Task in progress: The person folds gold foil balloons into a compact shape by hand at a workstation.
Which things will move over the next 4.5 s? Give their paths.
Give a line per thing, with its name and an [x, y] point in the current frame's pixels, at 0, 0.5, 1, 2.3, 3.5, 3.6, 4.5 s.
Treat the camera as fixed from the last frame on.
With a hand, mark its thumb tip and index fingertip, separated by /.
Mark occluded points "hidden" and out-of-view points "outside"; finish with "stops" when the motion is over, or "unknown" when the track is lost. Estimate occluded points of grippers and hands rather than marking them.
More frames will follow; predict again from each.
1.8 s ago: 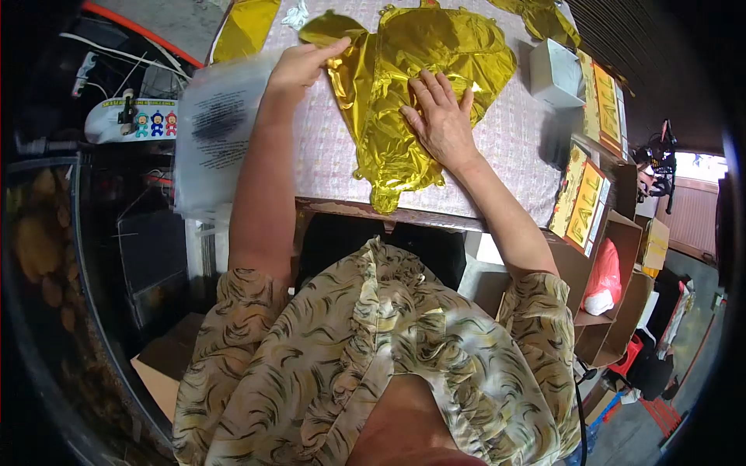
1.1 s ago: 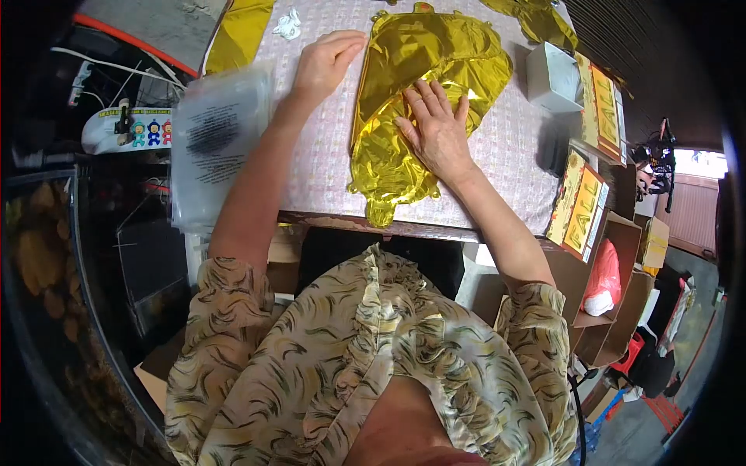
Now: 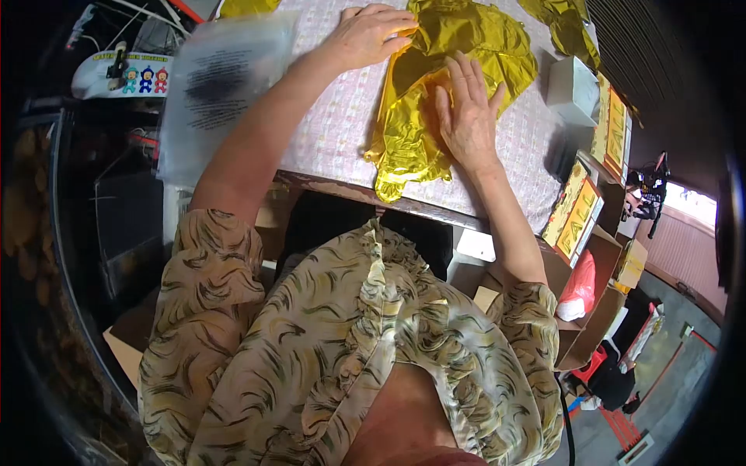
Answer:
left hand: [404, 41]/[413, 24] [405, 40]/[413, 26] [404, 44]/[411, 27] [454, 54]/[464, 31] [458, 50]/[465, 30] [461, 46]/[468, 29] [419, 19]/[421, 12]
right hand: [436, 89]/[447, 57] [387, 123]/[377, 83] [377, 177]/[358, 141] [384, 140]/[371, 99] unknown

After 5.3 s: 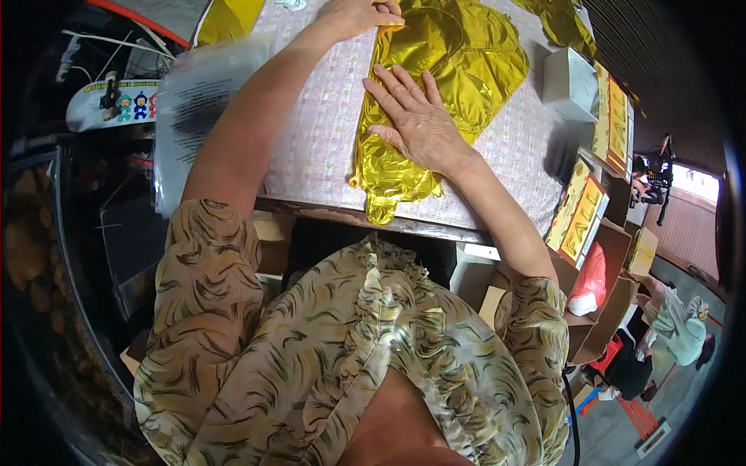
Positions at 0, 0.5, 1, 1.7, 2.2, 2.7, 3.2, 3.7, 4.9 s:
left hand: [401, 21]/[395, 16] [398, 24]/[394, 16] [397, 23]/[394, 14] [438, 41]/[446, 30] [438, 42]/[444, 27] [444, 52]/[452, 35] [444, 49]/[446, 37] [444, 53]/[444, 37] [444, 54]/[453, 41]

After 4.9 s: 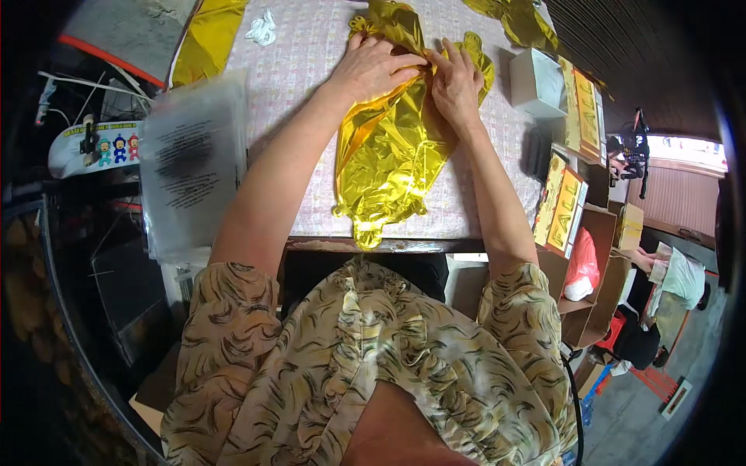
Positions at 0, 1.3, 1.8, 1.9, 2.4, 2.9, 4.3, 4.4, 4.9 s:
left hand: [413, 73]/[419, 59] [410, 72]/[406, 58] [410, 72]/[405, 53] [411, 71]/[406, 50] [411, 72]/[413, 56] [409, 72]/[417, 59] [413, 48]/[420, 39] stops

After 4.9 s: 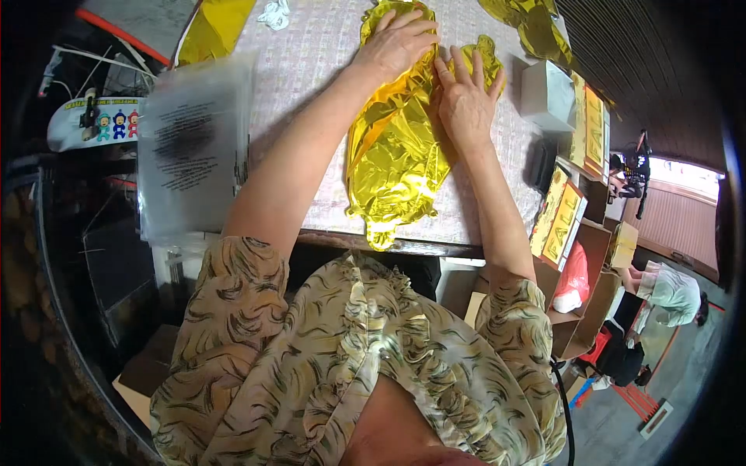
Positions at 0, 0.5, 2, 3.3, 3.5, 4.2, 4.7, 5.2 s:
gold foil balloon: [409, 121] [408, 122] [406, 132] [401, 133] [399, 132] [397, 133] [403, 131] [405, 129]
right hand: [448, 87]/[438, 58] [439, 80]/[431, 56] [380, 128]/[361, 103] [370, 182]/[375, 142] [367, 183]/[371, 143] [352, 187]/[344, 137] [445, 118]/[449, 115] [482, 83]/[496, 91]

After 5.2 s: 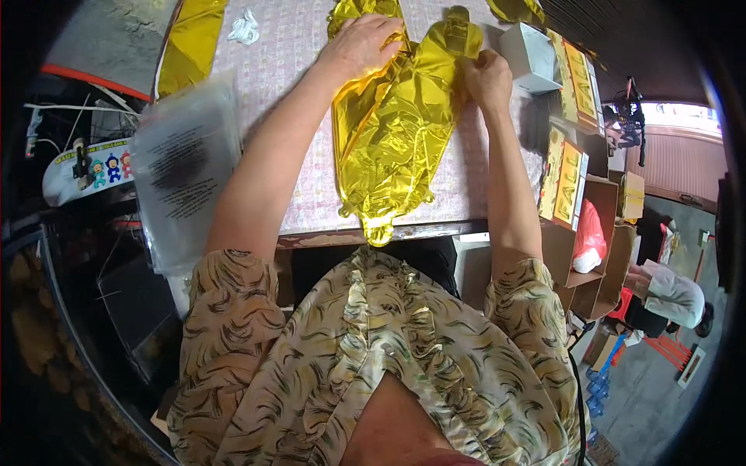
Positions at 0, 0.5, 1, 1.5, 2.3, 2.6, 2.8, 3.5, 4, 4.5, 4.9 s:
gold foil balloon: [394, 116] [380, 115] [380, 113] [378, 115] [375, 113] [376, 116] [376, 117] [375, 112] stops
left hand: [400, 42]/[399, 22] [395, 57]/[397, 33] [394, 51]/[396, 27] [391, 48]/[391, 29] outside [412, 42]/[403, 33] [416, 44]/[402, 33] [420, 48]/[409, 34] outside [332, 29]/[310, 33] [339, 22]/[329, 23]
right hand: [460, 56]/[476, 62] [401, 33]/[386, 27] [391, 75]/[412, 49] [376, 80]/[400, 51] [370, 82]/[400, 51] [370, 81]/[400, 49] [368, 83]/[398, 49] [370, 90]/[384, 52] [346, 105]/[377, 62] stops

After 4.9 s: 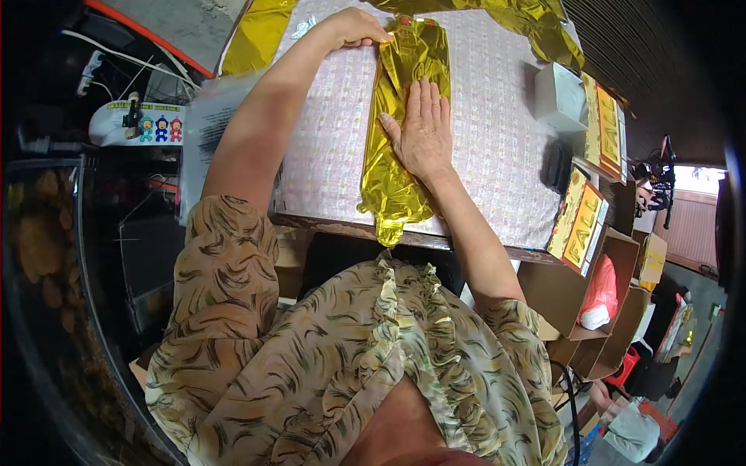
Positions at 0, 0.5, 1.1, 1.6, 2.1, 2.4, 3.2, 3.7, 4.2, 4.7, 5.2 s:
left hand: [390, 41]/[381, 41] [396, 33]/[398, 32] [400, 38]/[407, 29] [447, 64]/[446, 57] [444, 62]/[445, 56] [448, 69]/[444, 62] [446, 70]/[441, 60] [448, 69]/[444, 58] [419, 37]/[427, 28] [362, 112]/[411, 99] [349, 120]/[402, 106]
right hand: [383, 115]/[419, 81] [385, 113]/[421, 80] [386, 113]/[412, 79] [383, 114]/[408, 81] [382, 116]/[402, 82] unknown

